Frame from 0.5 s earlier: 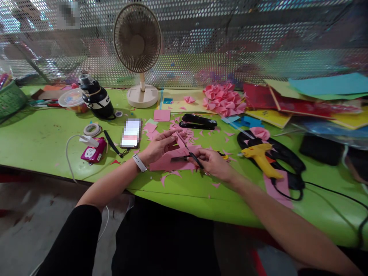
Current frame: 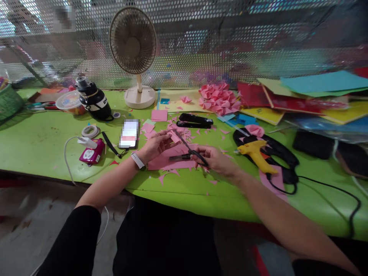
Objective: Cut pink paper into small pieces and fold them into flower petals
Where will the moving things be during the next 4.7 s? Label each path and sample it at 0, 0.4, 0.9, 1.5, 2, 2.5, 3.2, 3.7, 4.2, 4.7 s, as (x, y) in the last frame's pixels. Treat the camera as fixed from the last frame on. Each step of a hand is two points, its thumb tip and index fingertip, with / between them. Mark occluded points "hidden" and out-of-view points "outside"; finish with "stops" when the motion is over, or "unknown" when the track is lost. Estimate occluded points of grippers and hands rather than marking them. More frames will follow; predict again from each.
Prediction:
black-handled scissors: (191, 151) (209, 137) (210, 139) (208, 138) (209, 139) (210, 139) (209, 136) (193, 132) (197, 131) (200, 131)
small pink paper piece: (175, 136) (177, 138) (179, 141) (182, 142) (185, 141) (179, 139) (174, 141) (181, 141) stops
left hand: (171, 135)/(176, 130) (174, 136)/(177, 132) (178, 137)/(181, 133) (182, 140)/(184, 134) (185, 144)/(186, 136) (178, 140)/(179, 133) (176, 138)/(179, 133) (180, 141)/(182, 128) (182, 143)/(183, 128) (182, 141)/(180, 142)
right hand: (188, 157)/(190, 157) (208, 142)/(212, 140) (212, 143)/(214, 142) (210, 140)/(214, 138) (184, 138)/(191, 142) (217, 129)/(220, 129) (215, 143)/(216, 141) (188, 144)/(198, 128) (188, 143)/(200, 125) (191, 142)/(202, 126)

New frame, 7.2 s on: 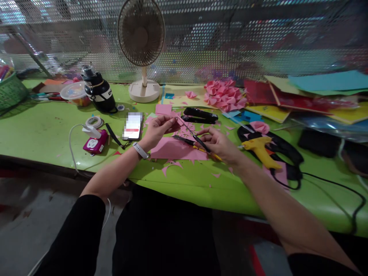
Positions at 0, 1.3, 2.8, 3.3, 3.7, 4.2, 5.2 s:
right hand: (193, 146)/(198, 135) (190, 148)/(193, 147) (191, 147)/(194, 147) (190, 147)/(193, 147) (190, 147)/(192, 148) stops

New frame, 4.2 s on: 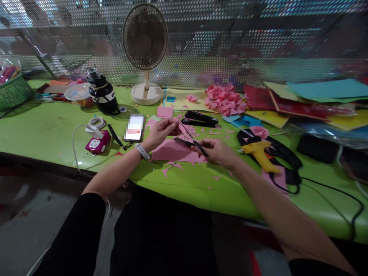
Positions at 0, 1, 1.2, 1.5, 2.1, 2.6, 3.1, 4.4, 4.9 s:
black-handled scissors: (194, 142) (194, 142) (192, 144) (191, 144) (208, 127) (200, 131) (220, 123) (212, 137) (207, 144)
small pink paper piece: (181, 127) (182, 128) (181, 130) (181, 133) (184, 133) (186, 137) (183, 133) (183, 127) (183, 126)
left hand: (180, 123)/(178, 127) (178, 126)/(182, 122) (179, 129)/(184, 122) (178, 130)/(184, 123) (182, 133)/(185, 124) (187, 137)/(189, 129) (184, 135)/(185, 128) (181, 125)/(182, 129) (180, 124)/(181, 128)
right hand: (189, 149)/(192, 150) (188, 149)/(191, 151) (188, 149)/(193, 154) (186, 152)/(193, 153) (192, 142)/(202, 133) (189, 142)/(200, 132) (206, 130)/(220, 124) (208, 146)/(212, 144) (204, 153)/(209, 149)

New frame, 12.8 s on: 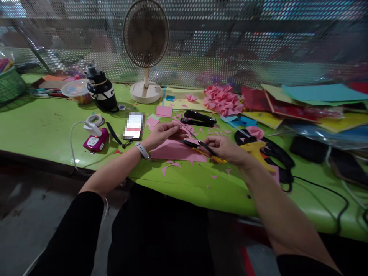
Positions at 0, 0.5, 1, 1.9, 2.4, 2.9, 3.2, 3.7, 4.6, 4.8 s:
black-handled scissors: (200, 141) (199, 141) (199, 141) (199, 141) (197, 141) (196, 141) (196, 142) (189, 144) (232, 124) (235, 126)
small pink paper piece: (182, 127) (182, 127) (183, 128) (183, 128) (183, 128) (183, 129) (183, 129) (179, 136) (177, 137) (175, 138)
left hand: (182, 126)/(184, 129) (182, 127)/(185, 130) (183, 128)/(186, 132) (183, 128)/(184, 132) (183, 128)/(184, 133) (184, 130)/(184, 135) (184, 130)/(184, 135) (171, 122)/(188, 127) (179, 132)/(182, 127) (180, 133)/(181, 127)
right hand: (196, 151)/(203, 149) (197, 152)/(203, 149) (197, 151)/(203, 149) (196, 151)/(203, 149) (195, 149)/(200, 149) (194, 150)/(198, 149) (194, 150)/(198, 149) (189, 152)/(196, 153) (227, 125)/(233, 129) (230, 130)/(237, 132)

